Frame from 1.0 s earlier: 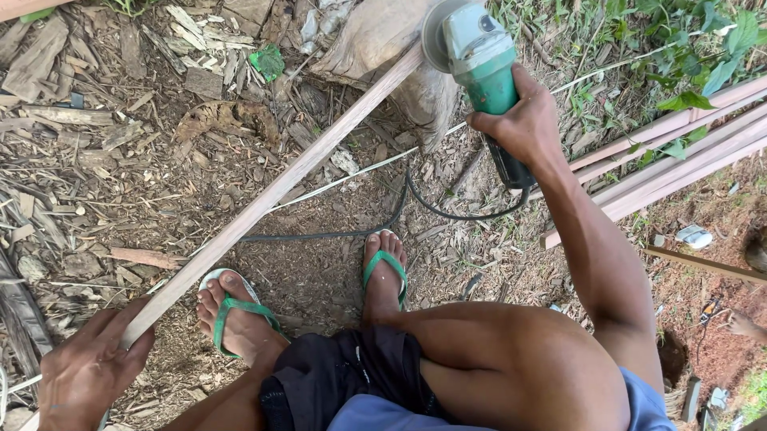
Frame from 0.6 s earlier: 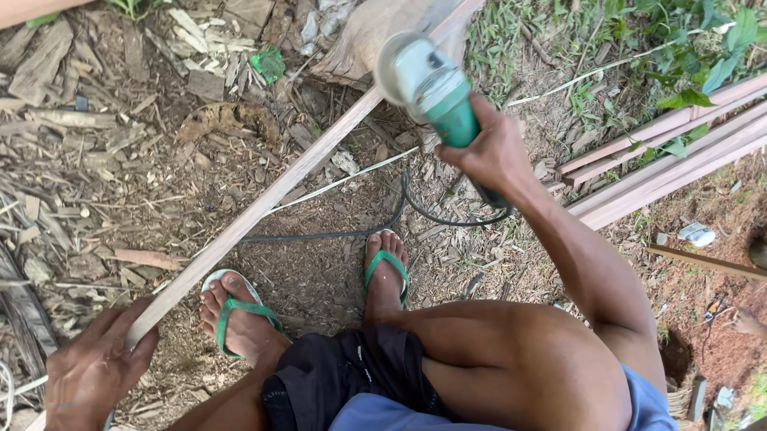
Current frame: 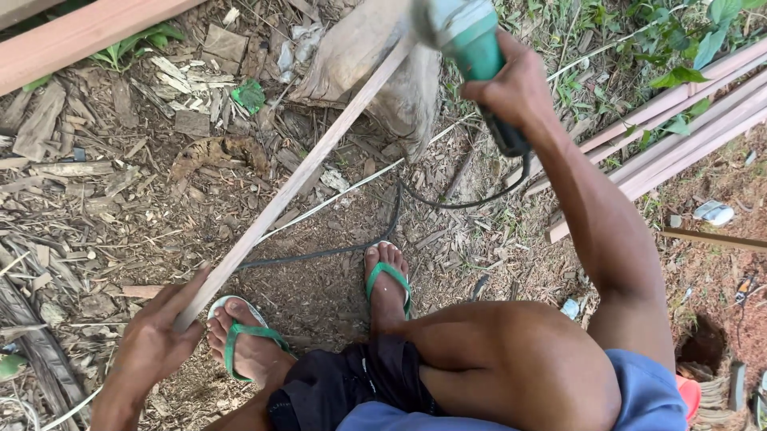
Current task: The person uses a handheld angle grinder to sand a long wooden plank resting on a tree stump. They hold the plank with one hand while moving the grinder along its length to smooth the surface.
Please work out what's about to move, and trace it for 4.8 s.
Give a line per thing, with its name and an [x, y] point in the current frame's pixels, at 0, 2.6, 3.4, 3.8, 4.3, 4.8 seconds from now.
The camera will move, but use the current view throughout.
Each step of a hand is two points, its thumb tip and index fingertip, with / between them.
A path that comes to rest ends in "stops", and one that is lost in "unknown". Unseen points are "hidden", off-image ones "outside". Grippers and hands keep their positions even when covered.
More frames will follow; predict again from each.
green angle grinder: [477, 55] [529, 82] [482, 122] [463, 140] [426, 169] [392, 200]
long thin wooden plank: [314, 160] [306, 209] [296, 216] [293, 222] [289, 225] [285, 231]
left hand: [190, 328]/[206, 275] [80, 395]/[67, 381] [108, 397]/[100, 387] [112, 387]/[106, 384] [113, 385]/[111, 382] [111, 387]/[103, 379]
right hand: [460, 96]/[483, 34] [502, 103]/[529, 77] [461, 151]/[484, 116] [443, 168]/[464, 136] [410, 196]/[428, 158] [383, 226]/[393, 188]

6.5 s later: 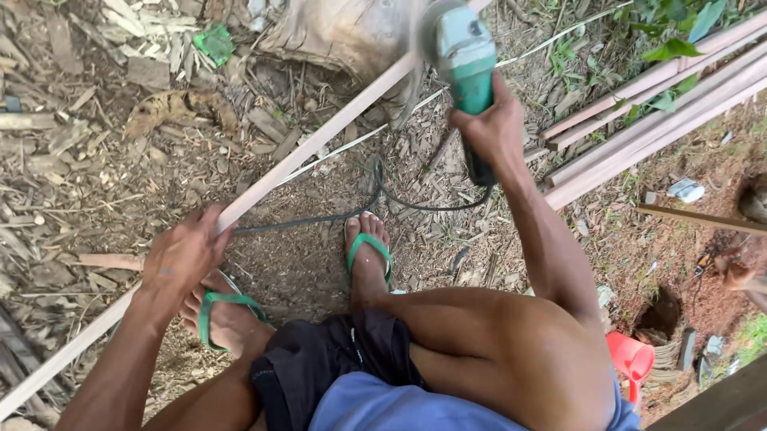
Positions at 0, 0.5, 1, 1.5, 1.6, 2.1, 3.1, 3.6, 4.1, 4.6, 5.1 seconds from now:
green angle grinder: [472, 86] [537, 33] [545, 26] [482, 78] [470, 88] [447, 112] [567, 7] [598, 25] [591, 27] [507, 54] [595, 5]
long thin wooden plank: [300, 156] [294, 159] [299, 156] [286, 167] [285, 168] [299, 153] [335, 124] [339, 124] [339, 128] [337, 125] [339, 121]
left hand: [229, 228]/[222, 211] [138, 312]/[138, 277] [96, 358]/[89, 309] [98, 340]/[91, 311] [97, 341]/[90, 312] [196, 261]/[191, 231] [162, 286]/[153, 255] [158, 292]/[150, 257] [159, 293]/[151, 259] [161, 290]/[151, 254] [165, 280]/[156, 254]
right hand: [447, 119]/[482, 74] [507, 59]/[536, 39] [514, 51]/[544, 27] [457, 107]/[487, 68] [448, 121]/[473, 80] [432, 146]/[462, 92] [537, 26]/outside outside [566, 1]/outside [489, 85]/[514, 35] outside

